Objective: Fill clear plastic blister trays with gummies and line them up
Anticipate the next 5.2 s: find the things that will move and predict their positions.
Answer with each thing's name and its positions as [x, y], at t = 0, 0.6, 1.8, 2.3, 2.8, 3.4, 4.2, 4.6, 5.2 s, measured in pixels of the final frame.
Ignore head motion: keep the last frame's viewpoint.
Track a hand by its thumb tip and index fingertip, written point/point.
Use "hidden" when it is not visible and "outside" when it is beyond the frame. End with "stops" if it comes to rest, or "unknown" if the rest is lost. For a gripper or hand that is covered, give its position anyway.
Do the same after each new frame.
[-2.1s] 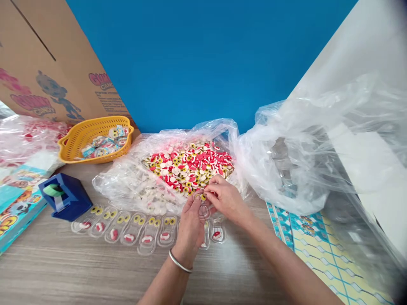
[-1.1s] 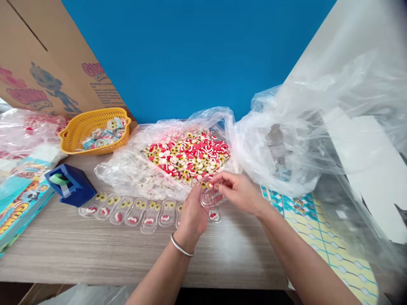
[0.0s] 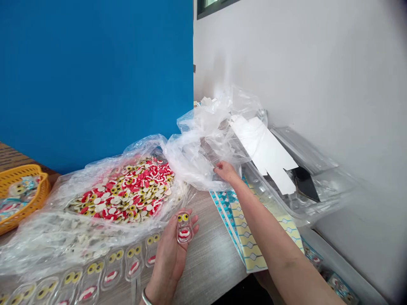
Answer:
clear plastic blister tray: [184, 227] [188, 231] [190, 244] [192, 250] [193, 253] [192, 250] [196, 260] [185, 248] [198, 257]
yellow eyes gummy: [183, 218] [187, 221] [188, 236] [191, 240] [193, 241] [194, 243] [201, 252] [184, 240] hidden
red and white mouth gummy: [184, 233] [188, 238] hidden hidden [193, 265] [190, 259] [191, 270] hidden hidden
clear plastic blister lid: hidden [226, 162] [196, 227] [199, 232] [200, 234] [197, 239] [200, 242] [208, 229] [212, 243]
left hand: [179, 217]/[185, 212] [185, 219]/[188, 214] [200, 233]/[197, 224] [205, 240]/[202, 229] [204, 238]/[204, 230] [199, 233]/[199, 225] [191, 237]/[207, 234] [195, 230]/[195, 229] [211, 244]/[209, 249]
right hand: [216, 170]/[216, 168] [230, 166]/[227, 161] [201, 229]/[198, 235] [197, 235]/[202, 238] [198, 233]/[204, 237] [202, 246]/[207, 250] [209, 229]/[195, 212] [206, 215]/[203, 213] [200, 227]/[201, 230]

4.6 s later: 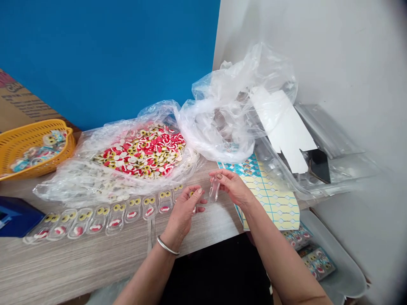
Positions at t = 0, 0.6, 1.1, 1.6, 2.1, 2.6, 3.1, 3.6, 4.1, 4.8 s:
clear plastic blister tray: [193, 201] [204, 208] [203, 207] [203, 209] [199, 204] [200, 211] [199, 211] [181, 211] [200, 214] [223, 223]
yellow eyes gummy: [192, 195] hidden hidden hidden [202, 200] [204, 207] [200, 204] [183, 204] [203, 207] [225, 216]
red and white mouth gummy: hidden hidden hidden hidden [194, 211] [196, 218] [197, 217] [180, 219] [198, 220] [220, 230]
clear plastic blister lid: [214, 188] [217, 201] [218, 203] [220, 206] [231, 151] [219, 200] [208, 211] [222, 194] [251, 243] hidden
left hand: [203, 188]/[202, 189] [217, 199]/[214, 204] [215, 198]/[214, 201] [216, 199]/[215, 201] [205, 193]/[202, 196] [207, 196]/[206, 199] [187, 190]/[201, 193] [179, 198]/[184, 194] [200, 201]/[205, 197] [225, 211]/[230, 208]
right hand: [215, 175]/[211, 176] [207, 186]/[208, 190] [206, 190]/[205, 195] [206, 191]/[205, 197] [233, 136]/[228, 147] [213, 190]/[211, 186] [202, 200]/[200, 197] [224, 184]/[223, 183] [250, 228]/[245, 226] outside

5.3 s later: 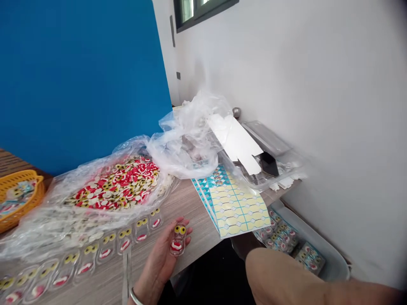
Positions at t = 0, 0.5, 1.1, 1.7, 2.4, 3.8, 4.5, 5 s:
clear plastic blister tray: [179, 239] [173, 236] [170, 223] [177, 229] [177, 234] [169, 207] stops
yellow eyes gummy: [180, 230] [174, 227] [172, 217] [176, 220] [178, 227] [169, 203] stops
red and white mouth gummy: [177, 247] [172, 244] [170, 232] [178, 236] hidden hidden [169, 212] [169, 212]
clear plastic blister lid: hidden hidden [202, 162] [179, 227] [178, 233] [169, 207] stops
left hand: [179, 223]/[182, 219] [170, 220]/[174, 217] [164, 210]/[170, 207] [175, 220]/[179, 211] [178, 230]/[171, 210] [177, 219]/[179, 212] [186, 224]/[189, 218] [193, 226]/[195, 220]

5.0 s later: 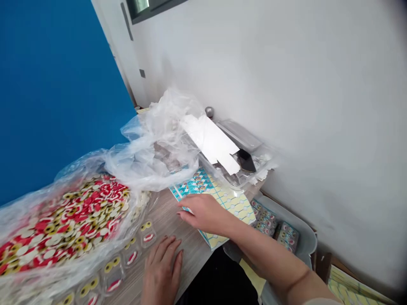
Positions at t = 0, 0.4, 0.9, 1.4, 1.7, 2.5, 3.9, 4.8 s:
clear plastic blister tray: hidden hidden [223, 164] [164, 240] [147, 257] [146, 252] [152, 250] [152, 248]
left hand: [178, 251]/[180, 242] [192, 251]/[193, 242] [188, 251]/[190, 242] [175, 252]/[164, 217] [150, 265]/[157, 242] [150, 254]/[155, 242] [159, 253]/[161, 239] [157, 254]/[158, 240]
right hand: [183, 209]/[182, 209] [225, 171]/[218, 170] [225, 163]/[223, 163] [165, 250]/[173, 246] [148, 258]/[157, 257] [155, 228]/[165, 228] [148, 250]/[157, 250] [149, 253]/[158, 253]

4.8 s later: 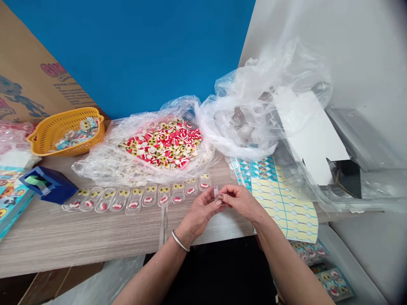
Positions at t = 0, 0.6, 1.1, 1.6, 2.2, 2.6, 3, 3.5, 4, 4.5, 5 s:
clear plastic blister tray: [216, 195] [215, 195] [215, 194] [214, 193] [202, 190] [165, 172] [161, 171] [162, 178] [161, 182] [162, 186] [160, 182]
clear plastic blister tray: hidden hidden [219, 192] [230, 174] [227, 162] [223, 161] [218, 160] [212, 159] stops
yellow eyes gummy: hidden hidden hidden hidden hidden hidden [175, 155] [159, 169] [163, 172] [161, 177] [161, 175]
left hand: [222, 202]/[219, 192] [220, 201]/[220, 191] [222, 201]/[217, 188] [219, 199]/[216, 191] [202, 186]/[204, 179] [162, 163]/[164, 162] [160, 165]/[161, 164] [154, 167]/[166, 168] [154, 171]/[167, 170] [158, 172]/[165, 173] [158, 171]/[164, 172]
right hand: [216, 197]/[218, 201] [218, 193]/[221, 196] [219, 192]/[221, 195] [228, 171]/[229, 172] [224, 169]/[226, 171] [184, 153]/[180, 157] [179, 157]/[176, 157] [161, 169]/[160, 169] [166, 171]/[165, 173] [166, 177]/[160, 178] [169, 163]/[166, 165]

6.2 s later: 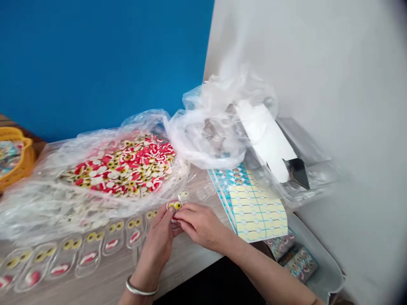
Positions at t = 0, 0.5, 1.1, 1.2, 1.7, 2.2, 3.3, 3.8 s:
clear plastic blister tray: [174, 215] [192, 214] [196, 216] [198, 215] [190, 221] [192, 223] [195, 224] [196, 223]
yellow eyes gummy: [174, 206] [192, 206] [195, 208] [197, 207] [188, 216] [190, 219] [193, 218] [194, 218]
red and white mouth gummy: [174, 220] [193, 219] [196, 222] [198, 221] [189, 227] hidden hidden hidden
clear plastic blister lid: hidden hidden [227, 147] [226, 154] [203, 219] [205, 222] stops
left hand: [177, 206]/[178, 202] [196, 204]/[193, 203] [198, 206]/[196, 204] [200, 207]/[198, 205] [207, 218]/[194, 210] [209, 222]/[201, 217] [211, 226]/[203, 218] [210, 226]/[203, 218]
right hand: [180, 223]/[175, 223] [220, 155]/[219, 151] [233, 149]/[230, 151] [233, 157]/[230, 159] [206, 225]/[203, 226] [207, 232]/[209, 219] [209, 234]/[209, 222] [210, 234]/[210, 222]

